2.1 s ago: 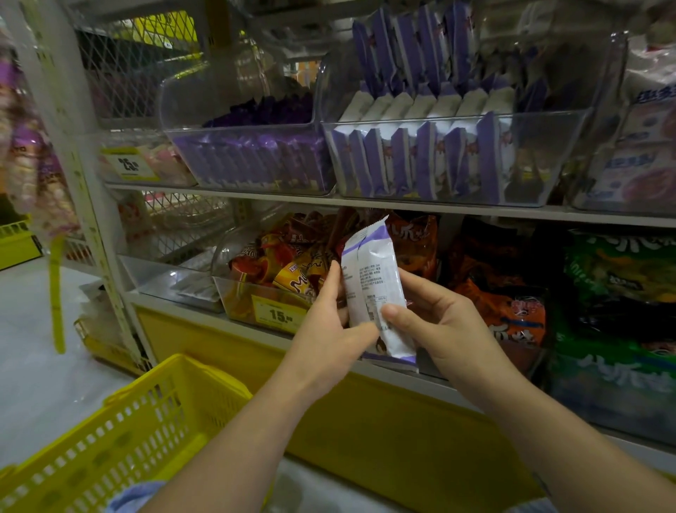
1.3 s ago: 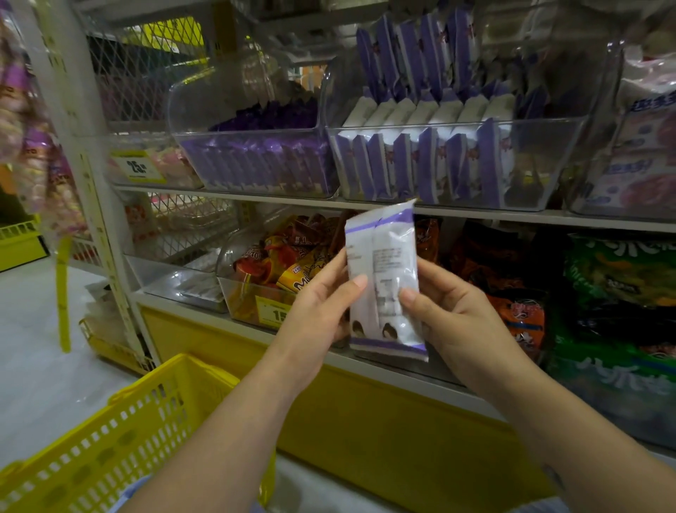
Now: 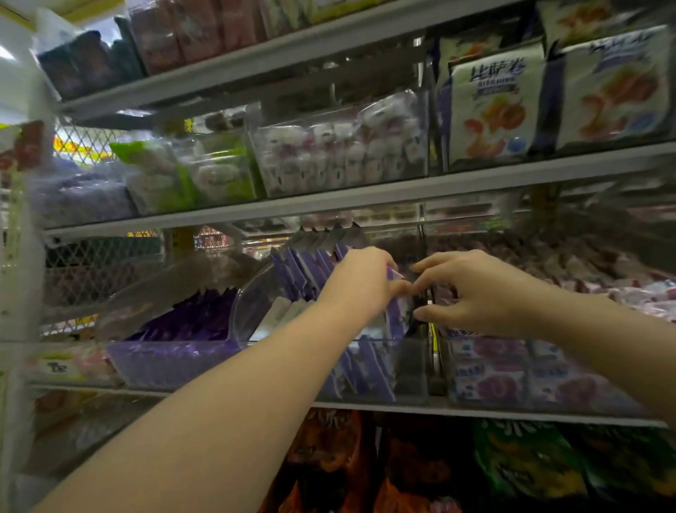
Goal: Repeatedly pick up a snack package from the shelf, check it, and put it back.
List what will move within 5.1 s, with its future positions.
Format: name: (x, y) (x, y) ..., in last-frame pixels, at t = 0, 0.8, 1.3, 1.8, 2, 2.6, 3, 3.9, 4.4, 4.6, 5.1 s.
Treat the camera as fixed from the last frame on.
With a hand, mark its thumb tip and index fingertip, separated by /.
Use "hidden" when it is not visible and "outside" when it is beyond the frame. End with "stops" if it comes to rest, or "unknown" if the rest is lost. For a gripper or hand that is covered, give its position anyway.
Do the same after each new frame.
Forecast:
white and purple snack packet: (397, 305) (405, 337) stops
white and purple snack packet: (286, 273) (286, 273) (286, 257) (278, 259) (268, 251) (210, 245) (232, 299) outside outside outside outside
left hand: (410, 282)/(395, 270) (329, 282)/(338, 276) (284, 261)/(285, 256) (267, 236)/(264, 241) (250, 230)/(247, 237) (160, 219)/(154, 226) (174, 253)/(161, 262) (270, 485)/(281, 472) outside/(278, 505) (257, 510)/(271, 512) (228, 488)/(259, 485)
right hand: (407, 311)/(399, 292) (375, 285)/(368, 261) (294, 271)/(292, 245) (290, 264)/(289, 252) (288, 265)/(288, 250) (285, 262)/(286, 236) (201, 360)/(225, 262) (303, 479)/(290, 475) outside/(286, 498) (305, 497)/(285, 504) outside

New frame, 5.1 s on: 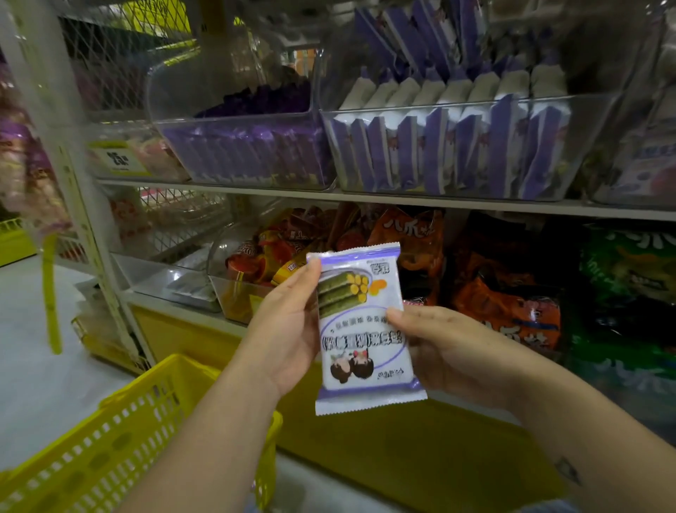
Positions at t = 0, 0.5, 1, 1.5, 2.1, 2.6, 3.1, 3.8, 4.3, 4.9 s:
white and purple snack packet: (363, 329) (400, 275) (388, 271) (391, 283) (378, 283) (367, 299) (385, 304) (381, 314) (398, 295) (423, 278)
left hand: (324, 262)/(348, 268) (359, 324)/(365, 277) (310, 264)/(319, 255) (306, 256)/(328, 272) (322, 283)/(314, 248) (342, 285)/(330, 244) (368, 286)/(361, 246) (352, 282)/(352, 261) (371, 292)/(363, 243) (406, 286)/(376, 229)
right hand: (385, 314)/(353, 325) (425, 267)/(388, 274) (425, 289)/(416, 270) (443, 258)/(414, 268) (408, 289)/(407, 258) (395, 318)/(386, 308) (379, 309)/(371, 268) (377, 324)/(359, 278) (402, 301)/(374, 268) (448, 253)/(397, 241)

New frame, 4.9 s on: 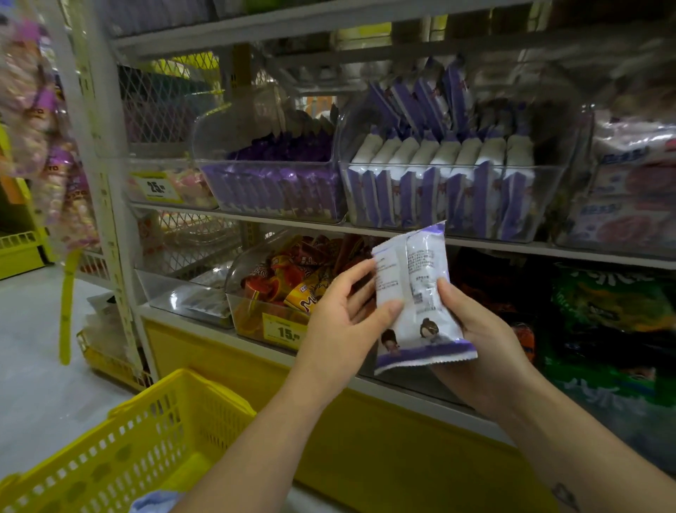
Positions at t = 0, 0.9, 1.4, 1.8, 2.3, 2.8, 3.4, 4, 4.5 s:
white and purple snack packet: (417, 299) (526, 104) (541, 91) (549, 101) (551, 130) (538, 158) (533, 190) (526, 191) (530, 133)
left hand: (404, 305)/(381, 259) (529, 99)/(510, 75) (546, 65)/(539, 77) (566, 72)/(548, 84) (557, 150)/(563, 123) (539, 170)/(552, 127) (551, 165)/(561, 150) (533, 181)/(540, 161) (394, 89)/(401, 82)
right hand: (437, 280)/(397, 269) (559, 120)/(552, 102) (570, 104)/(552, 90) (571, 104)/(552, 89) (571, 104)/(550, 87) (573, 104)/(553, 87) (577, 104)/(552, 87) (570, 107)/(548, 86) (460, 105)/(454, 94)

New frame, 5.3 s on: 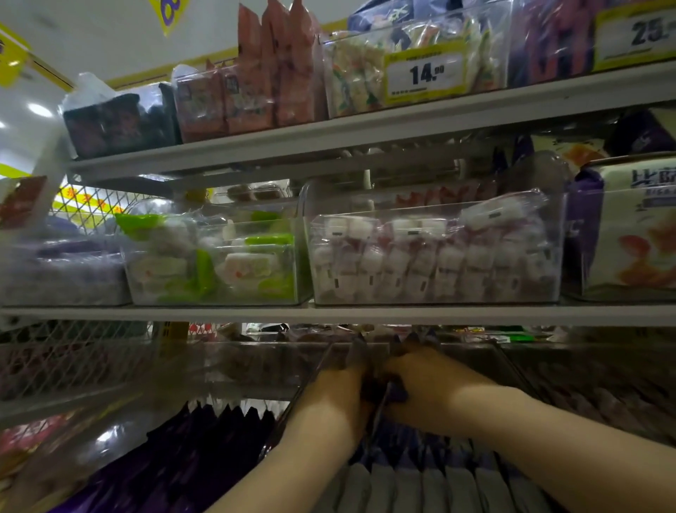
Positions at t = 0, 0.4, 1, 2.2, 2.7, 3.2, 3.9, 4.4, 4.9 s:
white and purple snack packet: hidden hidden hidden hidden hidden hidden (329, 413) (329, 406) (360, 384)
bunch of white and purple snack packets: (389, 376) (443, 377) (411, 398) (407, 399) (417, 385) (451, 378) stops
left hand: (376, 391)/(376, 350) (421, 389)/(421, 357) (363, 385)/(380, 377) unknown
right hand: (381, 403)/(365, 378) (440, 405)/(428, 378) (416, 421)/(396, 372) (413, 421)/(404, 385) (395, 416)/(403, 384) (327, 429)/(318, 402) (330, 393)/(303, 386) (329, 401)/(318, 397) (366, 398)/(367, 383)

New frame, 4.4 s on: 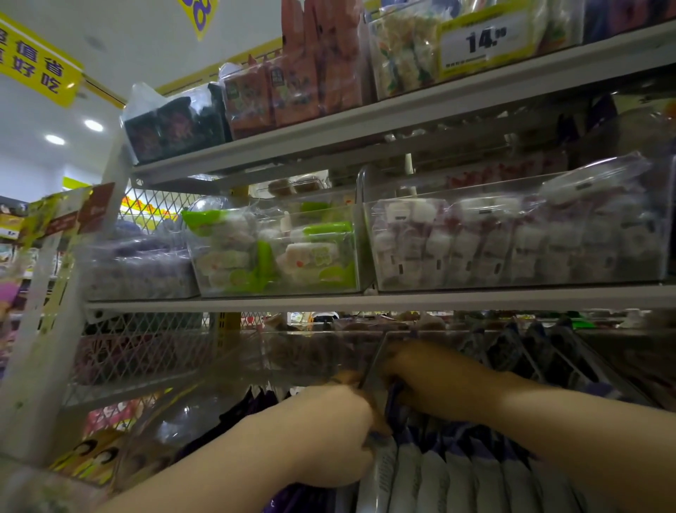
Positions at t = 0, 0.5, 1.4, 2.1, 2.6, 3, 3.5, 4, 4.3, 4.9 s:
white and purple snack packet: (393, 393) (431, 371) outside outside outside outside outside outside outside outside
left hand: (366, 442)/(374, 437) (353, 449)/(367, 435) outside outside outside outside unknown
right hand: (394, 388)/(381, 384) (439, 385)/(439, 370) outside outside outside outside outside outside outside outside

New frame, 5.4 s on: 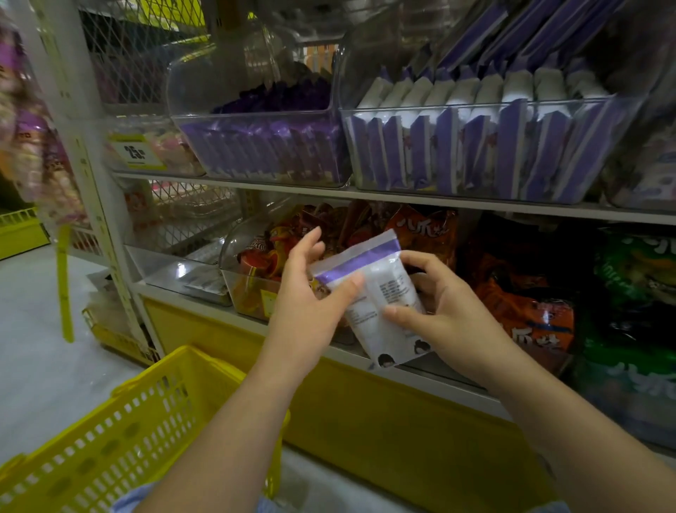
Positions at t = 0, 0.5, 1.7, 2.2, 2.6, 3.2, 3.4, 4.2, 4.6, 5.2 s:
white and purple snack packet: (374, 300) (354, 276) (380, 276) (347, 285) (387, 282) (378, 274) (376, 273) (421, 100) outside (396, 15)
left hand: (359, 269)/(324, 220) (321, 266)/(324, 245) (314, 260)/(317, 256) (351, 276)/(315, 239) (392, 298)/(349, 232) (370, 296)/(335, 250) (348, 278)/(340, 255) (407, 137)/(352, 16) outside (389, 14)/outside
right hand: (381, 305)/(388, 255) (405, 304)/(408, 278) (436, 265)/(422, 270) (374, 298)/(373, 307) (397, 273)/(377, 252) (388, 279)/(370, 242) (393, 280)/(362, 251) (443, 104)/(466, 37) (395, 32)/(372, 21) (407, 57)/(403, 66)

